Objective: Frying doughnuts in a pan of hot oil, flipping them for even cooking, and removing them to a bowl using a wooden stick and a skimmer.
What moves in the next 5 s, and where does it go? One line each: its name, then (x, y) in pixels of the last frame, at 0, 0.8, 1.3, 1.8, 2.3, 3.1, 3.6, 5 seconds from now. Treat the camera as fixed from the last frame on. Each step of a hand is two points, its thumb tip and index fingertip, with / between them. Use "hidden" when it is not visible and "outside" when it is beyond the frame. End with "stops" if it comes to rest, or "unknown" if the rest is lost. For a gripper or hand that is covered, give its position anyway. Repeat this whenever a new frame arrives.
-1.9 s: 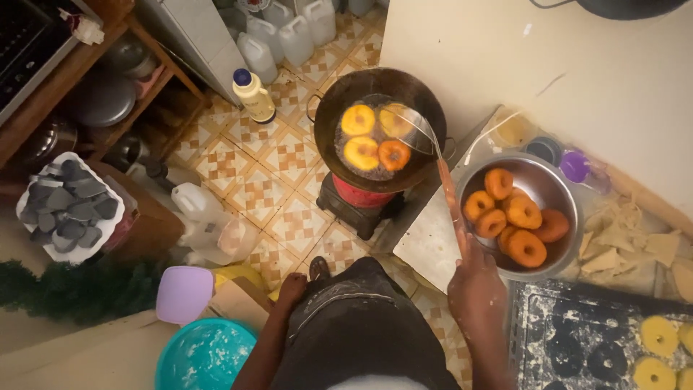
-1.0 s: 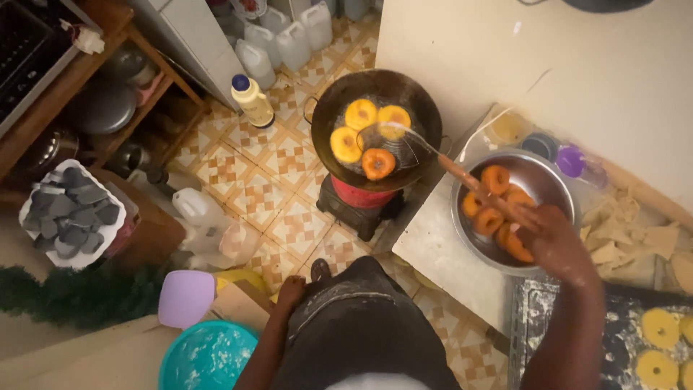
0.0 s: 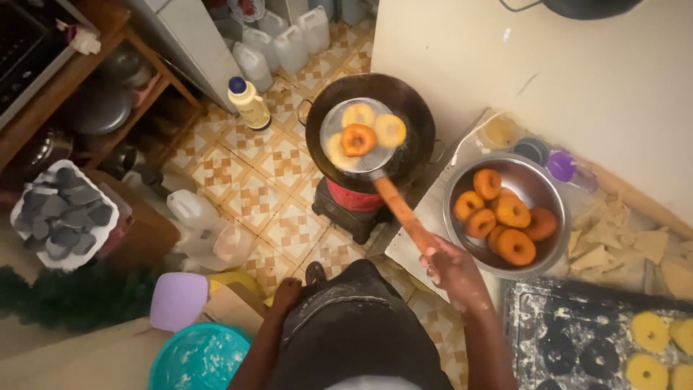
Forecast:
wire skimmer with wooden handle: (382, 184) (392, 170) (386, 171) (377, 176) (387, 173) (381, 170) (386, 176) (608, 274)
golden-brown fried doughnut: (358, 140) (385, 124) (390, 123) (359, 129) (391, 127) (376, 134) (375, 130) (512, 214)
left hand: (301, 283)/(300, 289) (303, 280)/(304, 290) (298, 296)/(292, 299) (300, 301)/(293, 303) (300, 303)/(293, 303) (297, 301)/(292, 305) (300, 298)/(294, 304) (316, 280)/(312, 280)
right hand: (432, 251)/(431, 231) (426, 246)/(432, 226) (415, 247)/(422, 225) (409, 245)/(400, 234) (416, 243)/(412, 244) (422, 239)/(424, 222) (424, 242)/(429, 224) outside/(593, 386)

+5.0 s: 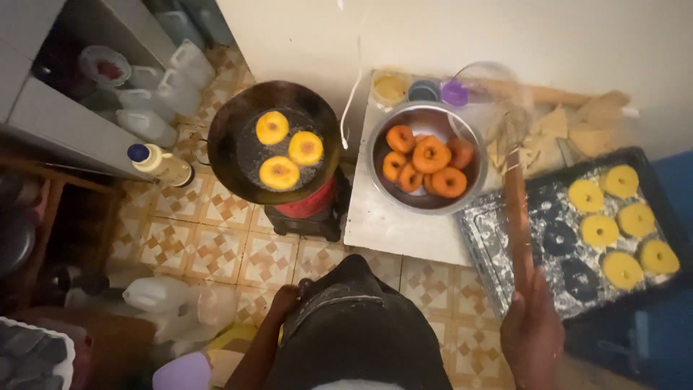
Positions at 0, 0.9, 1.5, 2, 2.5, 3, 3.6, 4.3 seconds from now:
wire skimmer with wooden handle: (513, 173) (346, 246) (275, 239) (277, 237) (278, 232) (248, 247) (215, 281) (190, 295)
pale yellow dough ring: (644, 347) (644, 347) (635, 269) (625, 266) (631, 274) (581, 258) (330, 182) (259, 137)
left hand: (301, 299)/(297, 301) (408, 306)/(422, 276) (334, 252)/(342, 250) (337, 248)/(341, 244) (338, 241)/(345, 240) (312, 250)/(321, 245) (281, 279)/(286, 270) (254, 286)/(262, 277)
right hand: (520, 301)/(542, 273) (450, 331)/(428, 299) (633, 278)/(641, 281) (627, 262)/(636, 271) (623, 269)/(631, 271) (582, 289)/(584, 257) (332, 183)/(330, 168) (271, 138)/(262, 129)

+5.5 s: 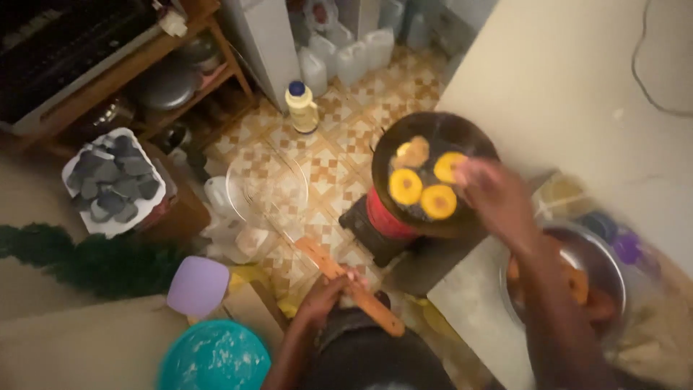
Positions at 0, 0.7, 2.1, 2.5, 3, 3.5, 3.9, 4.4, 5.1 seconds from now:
wire skimmer with wooden handle: (301, 243) (379, 215) (506, 205) (516, 200) (499, 214) (519, 223) (518, 229) (523, 231) (489, 204)
left hand: (352, 273)/(358, 277) (416, 265)/(422, 263) (398, 275)/(397, 266) (363, 278)/(363, 273) (369, 276)/(369, 270) (373, 277)/(371, 271) (374, 278)/(372, 273) (372, 278)/(371, 274) (361, 281)/(360, 276)
right hand: (468, 170)/(457, 168) outside (485, 291)/(495, 259) (487, 284)/(503, 261) (480, 285)/(483, 252) (501, 297)/(512, 273) (507, 309)/(513, 283) (507, 312)/(516, 288) (470, 281)/(480, 252)

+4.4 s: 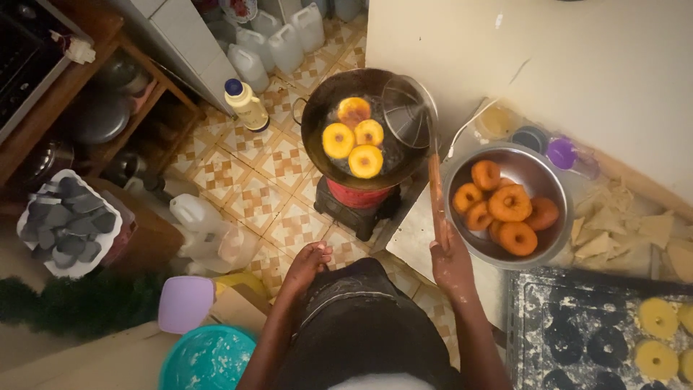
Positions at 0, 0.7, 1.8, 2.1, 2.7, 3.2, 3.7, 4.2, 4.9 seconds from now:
wire skimmer with wooden handle: (434, 160) (399, 143) (412, 155) (407, 151) (397, 179) (404, 175) (386, 178) (326, 171) (396, 143)
left hand: (322, 246)/(324, 243) (312, 251)/(315, 248) (309, 251)/(313, 247) (326, 241)/(329, 238) (383, 242)/(385, 233) (409, 245)/(409, 242) (407, 250)/(406, 243) (359, 237)/(359, 221) (288, 252)/(288, 253)
right hand: (433, 240)/(444, 216) (398, 221)/(405, 192) (408, 243)/(417, 223) (407, 246)/(416, 223) (399, 256)/(395, 226) (442, 283)/(427, 263) (421, 280)/(414, 280) (362, 257)/(357, 251) (392, 230)/(399, 215)

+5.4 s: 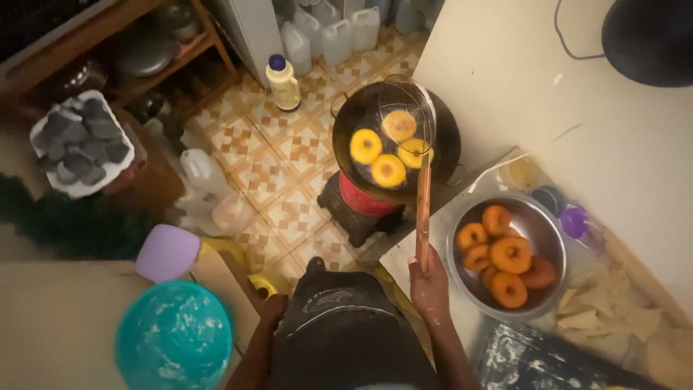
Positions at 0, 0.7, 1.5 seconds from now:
left hand: (292, 302)/(288, 310) (291, 324)/(288, 328) (290, 312)/(287, 313)

